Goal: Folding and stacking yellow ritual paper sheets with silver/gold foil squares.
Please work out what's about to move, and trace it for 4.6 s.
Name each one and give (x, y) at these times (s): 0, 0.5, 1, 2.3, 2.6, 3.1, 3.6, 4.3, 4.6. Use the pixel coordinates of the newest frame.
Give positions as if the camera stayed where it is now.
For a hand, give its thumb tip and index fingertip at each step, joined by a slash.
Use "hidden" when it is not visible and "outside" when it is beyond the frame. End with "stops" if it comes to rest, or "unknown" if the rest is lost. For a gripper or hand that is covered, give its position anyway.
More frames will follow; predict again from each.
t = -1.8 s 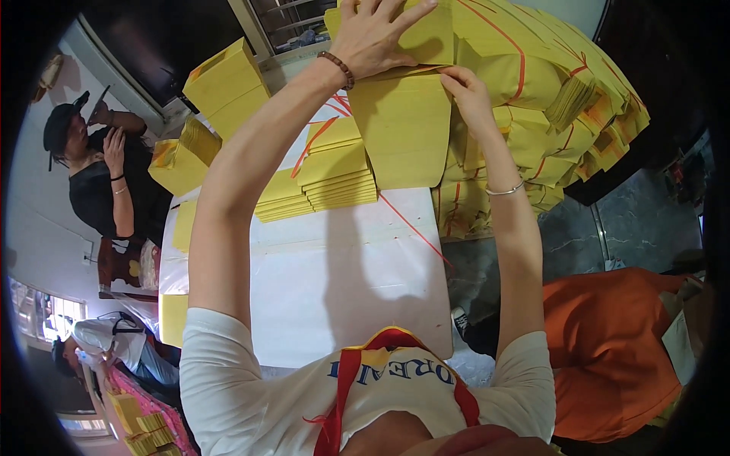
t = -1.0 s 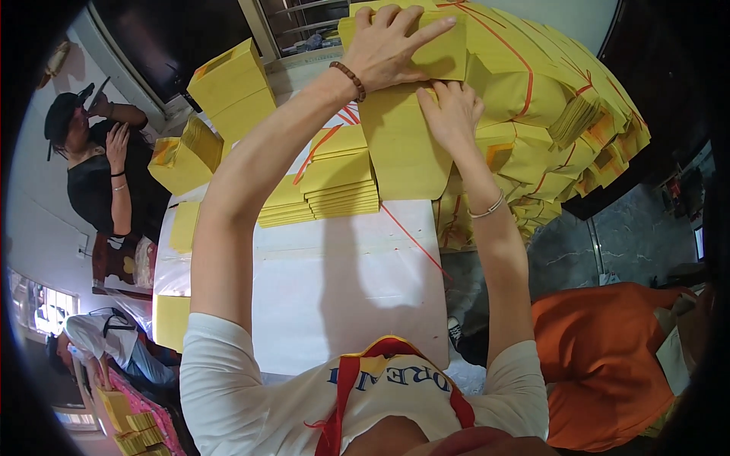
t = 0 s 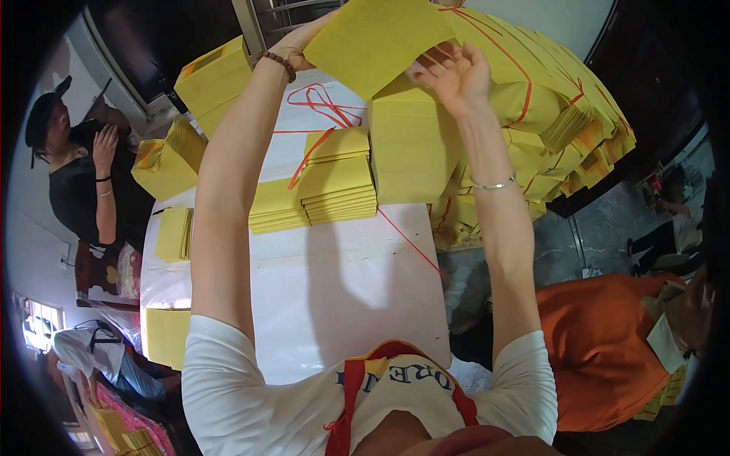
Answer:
thick stack of yellow sheets with silver foil squares: (376, 43) (326, 53) (360, 295) (377, 299) (373, 301) (368, 306) (367, 309) stops
left hand: (337, 14)/(352, 22) (255, 23)/(275, 22) (351, 336)/(331, 280) (350, 322)/(338, 292) (349, 327)/(336, 298) (340, 332)/(334, 303) (334, 332)/(329, 304) (357, 370)/(359, 351) (356, 366)/(358, 351)
right hand: (464, 43)/(430, 42) (421, 19)/(361, 23) (415, 282)/(383, 277) (422, 292)/(402, 289) (417, 289)/(399, 288) (404, 301)/(395, 298) (400, 300)/(395, 287) (391, 331)/(388, 325) (400, 310)/(385, 316)

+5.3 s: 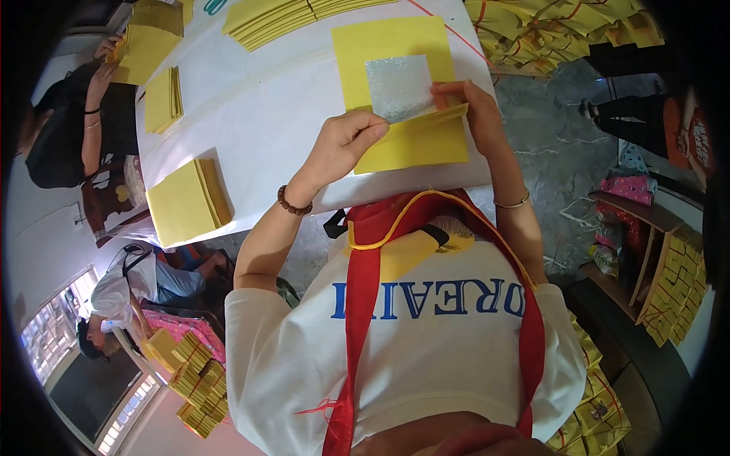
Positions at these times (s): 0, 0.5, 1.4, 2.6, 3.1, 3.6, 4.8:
left hand: (382, 130)/(381, 130) (378, 128)/(380, 130) (377, 128)/(380, 133) (388, 129)/(389, 127) (408, 175)/(416, 133) (398, 150)/(410, 130) (379, 123)/(384, 97)
right hand: (467, 81)/(437, 90) (465, 82)/(439, 87) (438, 125)/(429, 93) (449, 120)/(446, 83) (458, 108)/(447, 94) (460, 106)/(448, 94) (498, 117)/(478, 90)

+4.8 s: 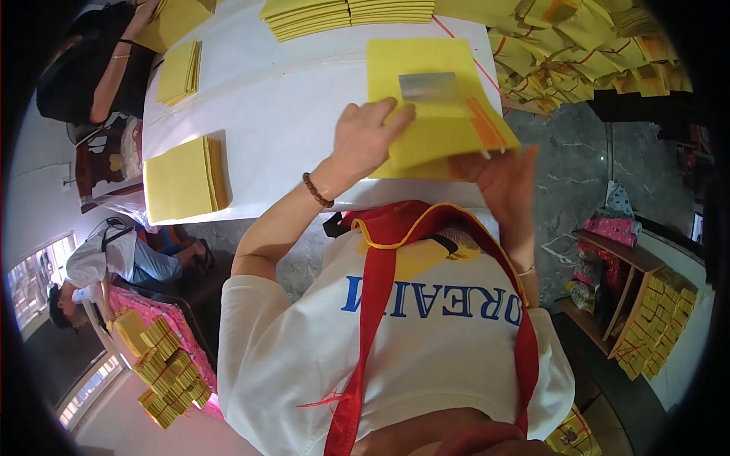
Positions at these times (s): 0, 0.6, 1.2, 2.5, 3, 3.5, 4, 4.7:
thin bunch of yellow foil sheets: (433, 105) (434, 92) (472, 61) (433, 121) stops
left hand: (399, 134)/(408, 110) (375, 82)/(334, 26) (379, 86)/(371, 37) (386, 143)/(390, 135) (384, 135)/(383, 118) (386, 130)/(372, 96) (441, 134)/(447, 102) (422, 125)/(433, 98)
right hand: (511, 144)/(495, 117) (497, 143)/(498, 111) (506, 110)/(494, 96) (470, 147)/(468, 132) (465, 139)/(470, 118) (463, 133)/(465, 117) (464, 134)/(467, 118) (426, 185)/(430, 147)

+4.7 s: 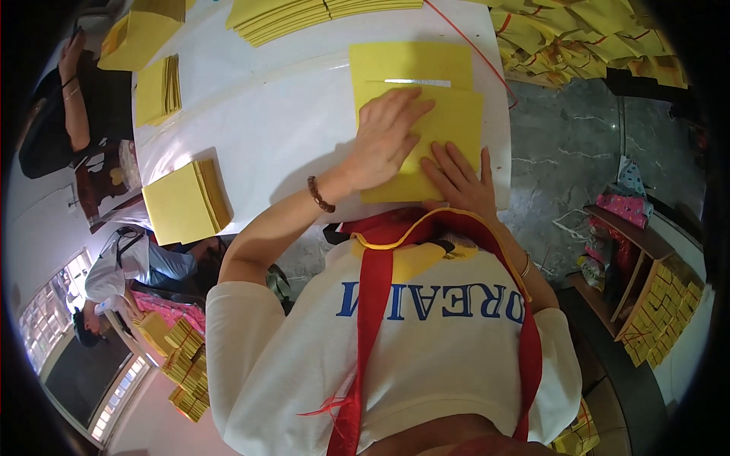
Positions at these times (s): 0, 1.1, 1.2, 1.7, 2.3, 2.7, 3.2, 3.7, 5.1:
thin bunch of yellow foil sheets: (424, 132) outside outside outside outside outside outside outside hidden
left hand: (418, 141)/(428, 110) (256, 12)/outside (268, 17)/outside (288, 26)/outside (288, 8)/outside (292, 15)/outside (291, 14)/outside (290, 22)/outside (383, 143)/(391, 120)
right hand: (424, 201)/(428, 161) (506, 148)/(501, 138) (505, 149)/(499, 138) (498, 148)/(494, 138) (494, 143)/(493, 133) (490, 143)/(490, 133) (487, 143)/(489, 132) (487, 143)/(488, 133) (472, 143)/(467, 132)

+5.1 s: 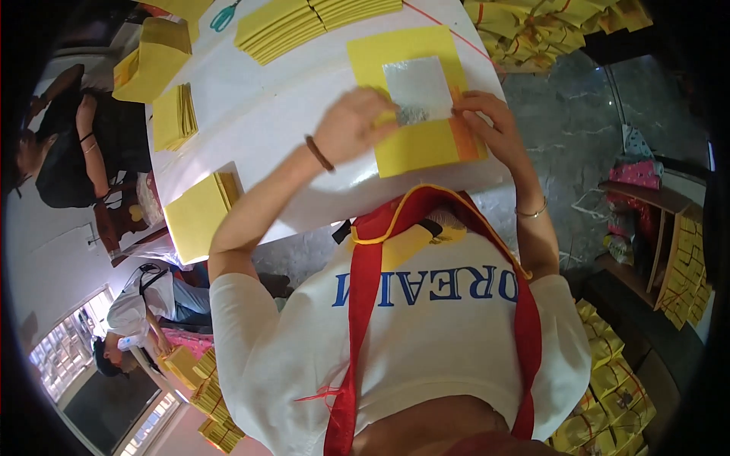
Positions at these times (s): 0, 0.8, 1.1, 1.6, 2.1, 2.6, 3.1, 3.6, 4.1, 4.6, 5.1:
thin bunch of yellow foil sheets: (416, 92) (414, 97) (414, 95) (414, 92) (418, 109) (411, 102) (411, 100) (401, 103) (413, 104) outside (273, 14)
left hand: (388, 124)/(391, 103) (410, 145)/(410, 144) (408, 135)/(406, 135) (375, 137)/(390, 116) (377, 140)/(375, 131) (374, 116)/(349, 80) (421, 119)/(427, 79) (406, 129)/(408, 93) (419, 139)/(424, 119) (245, 14)/outside (272, 24)/(276, 10)
right hand: (468, 112)/(462, 103) (474, 105)/(456, 108) (474, 108)/(458, 109) (463, 128)/(458, 113) (457, 136)/(452, 122) (452, 113)/(454, 94) (446, 115)/(449, 96) (425, 170)/(408, 139) (458, 137)/(449, 102) (521, 98)/(513, 90) (511, 58)/(508, 54)

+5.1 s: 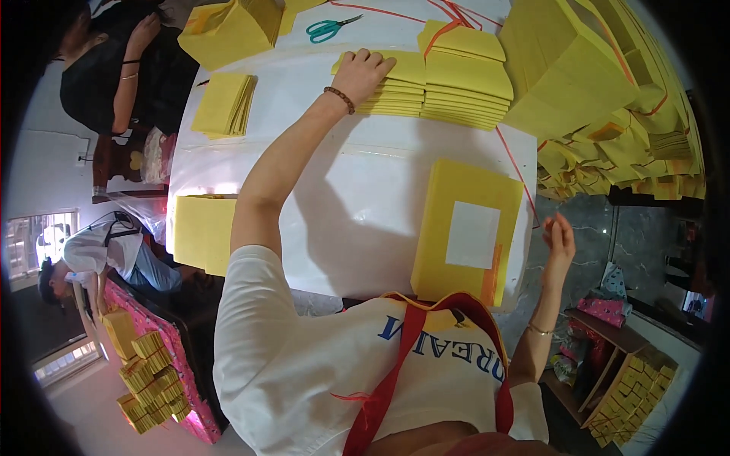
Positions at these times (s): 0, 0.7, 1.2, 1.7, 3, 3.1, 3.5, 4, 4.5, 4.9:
stack of folded yellow paper: (386, 87) (380, 84) (379, 81) (339, 71) (353, 106) (354, 107) (361, 122) (388, 134) (388, 116) (397, 97)
left hand: (378, 76)/(388, 64) (353, 79)/(337, 77) (361, 81)/(362, 89) (320, 91)/(316, 74) (295, 108)/(309, 100) (295, 110)/(308, 101) (328, 129)/(330, 116) (355, 129)/(365, 130) (361, 109)/(369, 111) (370, 92)/(377, 96)
right hand: (556, 224)/(554, 215) (413, 117)/(408, 96) (413, 115)/(414, 103) (390, 114)/(399, 88) (382, 104)/(379, 99) (382, 104)/(380, 99) (388, 118)/(390, 106) (467, 131)/(457, 138) (459, 105)/(448, 120) (459, 84)/(448, 100)

